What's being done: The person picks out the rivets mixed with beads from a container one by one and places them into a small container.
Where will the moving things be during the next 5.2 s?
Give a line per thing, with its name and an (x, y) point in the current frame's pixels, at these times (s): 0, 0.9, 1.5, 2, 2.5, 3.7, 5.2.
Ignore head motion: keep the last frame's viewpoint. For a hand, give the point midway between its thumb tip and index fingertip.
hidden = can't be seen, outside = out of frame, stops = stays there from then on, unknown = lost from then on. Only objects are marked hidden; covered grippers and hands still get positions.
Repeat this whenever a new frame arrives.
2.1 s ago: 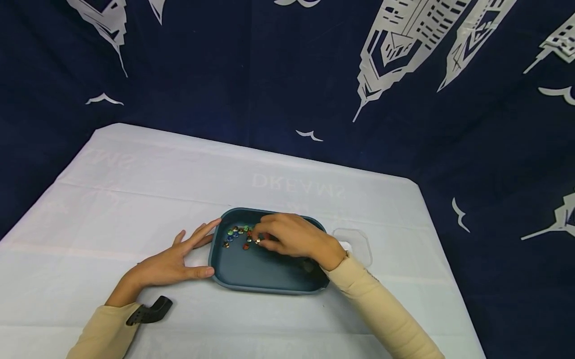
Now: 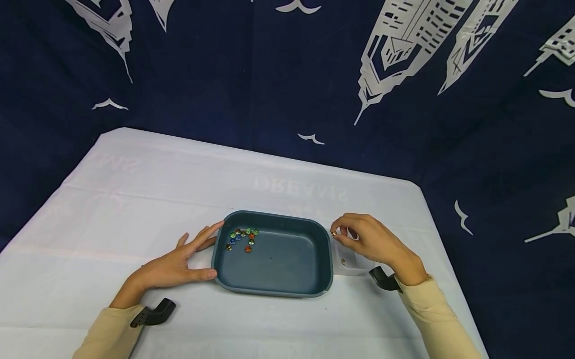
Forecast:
small metal rivet: (334, 233) (347, 239) (348, 239) (343, 260) (343, 260) hidden hidden
right hand: (340, 236) (353, 242) (354, 242) (353, 240) (347, 238) (320, 239) (287, 240)

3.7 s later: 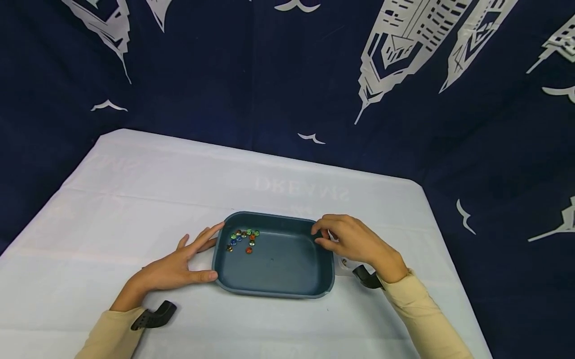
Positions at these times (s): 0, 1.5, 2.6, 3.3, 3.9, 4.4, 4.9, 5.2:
right hand: (321, 239) (287, 241) (255, 246) (239, 249) (234, 251) (237, 252) stops

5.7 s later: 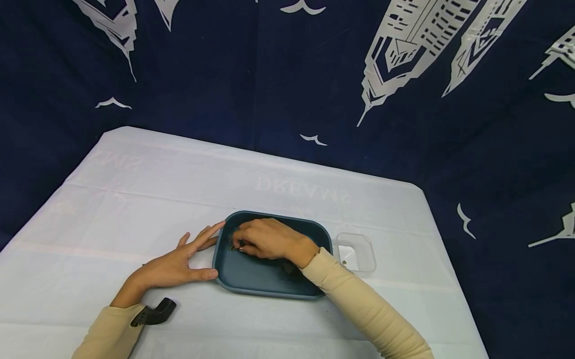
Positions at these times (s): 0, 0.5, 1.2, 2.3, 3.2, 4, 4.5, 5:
small metal rivet: (241, 246) (249, 243) (255, 244) (302, 238) (330, 238) (343, 241) (349, 241) (347, 266)
right hand: (244, 249) (254, 246) (263, 244) (309, 239) (336, 239) (350, 242) (355, 243) (355, 243)

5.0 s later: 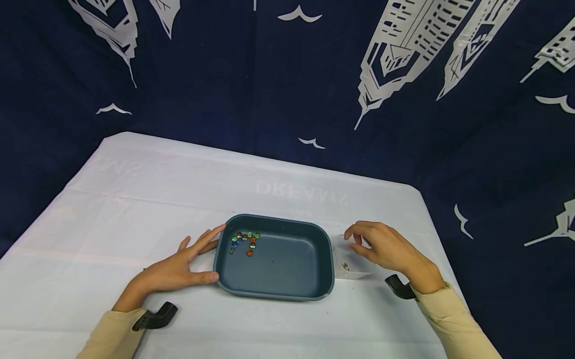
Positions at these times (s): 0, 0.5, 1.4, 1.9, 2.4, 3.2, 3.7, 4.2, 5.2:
small metal rivet: (231, 251) (231, 251) (231, 251) (231, 251) (231, 251) hidden hidden hidden (284, 242)
right hand: (354, 244) (344, 242) (314, 240) (291, 241) (265, 245) (238, 253) (237, 252) (239, 253) (290, 243)

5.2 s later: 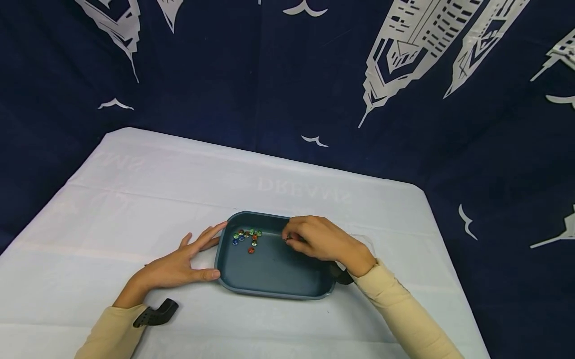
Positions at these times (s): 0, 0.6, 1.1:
small metal rivet: (286, 240) (327, 245) (351, 249)
right hand: (292, 242) (332, 247) (356, 251)

